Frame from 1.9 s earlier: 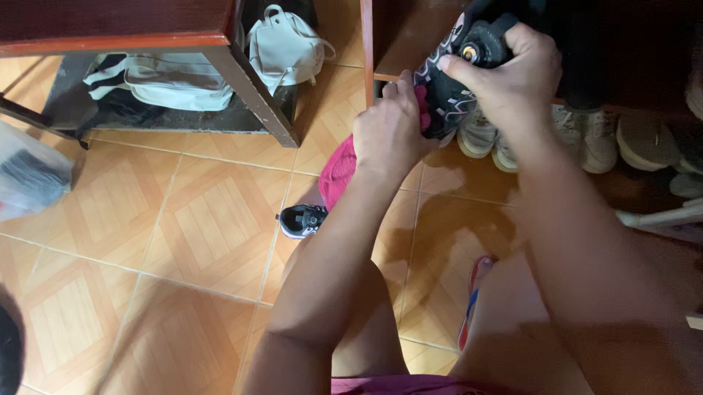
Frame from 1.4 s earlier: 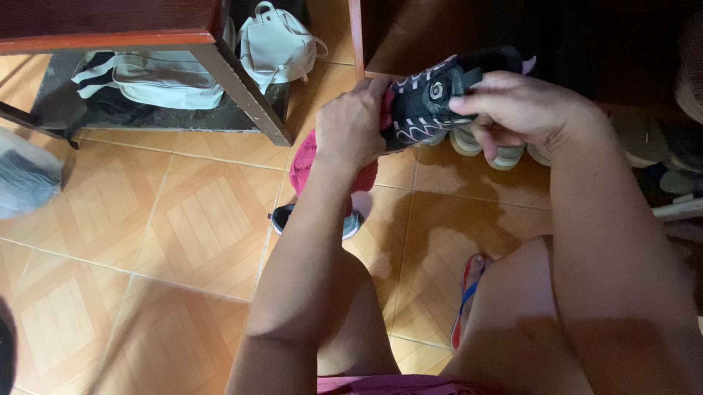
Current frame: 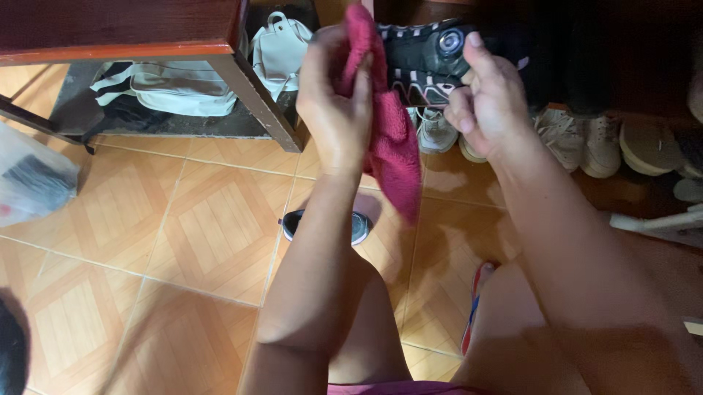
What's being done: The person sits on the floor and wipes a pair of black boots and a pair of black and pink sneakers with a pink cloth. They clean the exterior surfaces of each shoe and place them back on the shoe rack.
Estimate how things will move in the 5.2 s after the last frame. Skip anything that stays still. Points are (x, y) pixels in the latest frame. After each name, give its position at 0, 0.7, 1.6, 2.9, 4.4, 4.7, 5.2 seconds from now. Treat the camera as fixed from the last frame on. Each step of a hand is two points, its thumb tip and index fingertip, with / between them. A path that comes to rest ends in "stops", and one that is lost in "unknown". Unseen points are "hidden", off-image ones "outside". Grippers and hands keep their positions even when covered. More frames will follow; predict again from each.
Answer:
black and pink sneaker: (434, 60) (436, 49) (430, 74) (419, 72) (540, 64) (567, 65) (671, 39)
pink cloth: (387, 121) (422, 139) (415, 158) (426, 166) (395, 168) (444, 205) (534, 208)
left hand: (366, 64)/(344, 35) (397, 79)/(403, 47) (409, 87)/(418, 51) (436, 101)/(446, 84) (392, 95)/(373, 53) (469, 96)/(472, 101) (589, 119)/(583, 105)
right hand: (480, 35)/(462, 67) (488, 30)/(456, 63) (461, 44)/(442, 82) (464, 54)/(445, 78) outside/(600, 32) (643, 9)/(621, 38) outside

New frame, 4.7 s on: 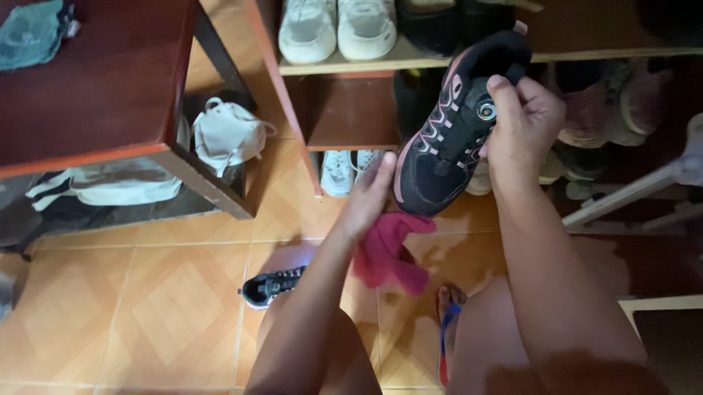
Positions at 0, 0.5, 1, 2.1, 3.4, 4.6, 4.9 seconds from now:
black and pink sneaker: (459, 123) (529, 96) (621, 30) (625, 1) hidden hidden hidden
black and pink sneaker: (277, 285) (277, 285) (277, 285) (277, 285) (277, 285) (286, 284) (290, 278)
pink cloth: (390, 250) (466, 240) (530, 186) (553, 150) (408, 147) (243, 282) (247, 277)
left hand: (390, 155)/(397, 153) (490, 160)/(485, 146) (602, 72)/(577, 92) (630, 23)/(615, 55) (398, 117)/(396, 103) (267, 285)/(251, 290) (275, 284)/(260, 281)
right hand: (498, 82)/(490, 103) (585, 66)/(591, 67) (634, 93)/outside (616, 93)/(642, 79) (427, 104)/(408, 100) (224, 240)/(221, 228) (223, 238)/(219, 228)

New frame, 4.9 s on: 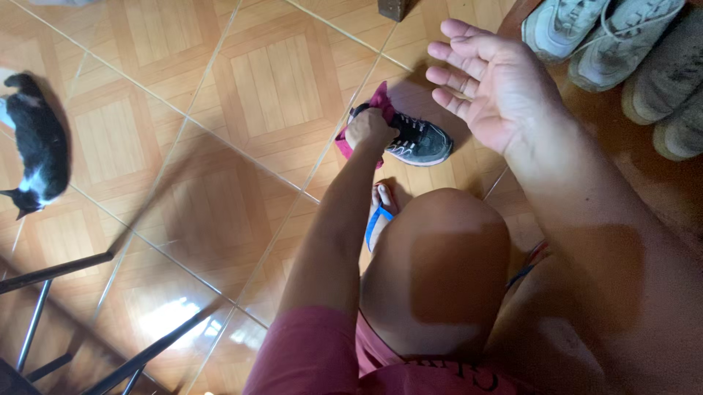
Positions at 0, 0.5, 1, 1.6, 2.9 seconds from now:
black and pink sneaker: (409, 136) (474, 93) outside outside outside
pink cloth: (371, 110) (444, 33) outside (585, 30) outside
left hand: (396, 134)/(380, 122) (443, 94)/(434, 62) (634, 24)/outside outside outside
right hand: (462, 46)/(449, 27) (623, 9)/outside outside outside outside

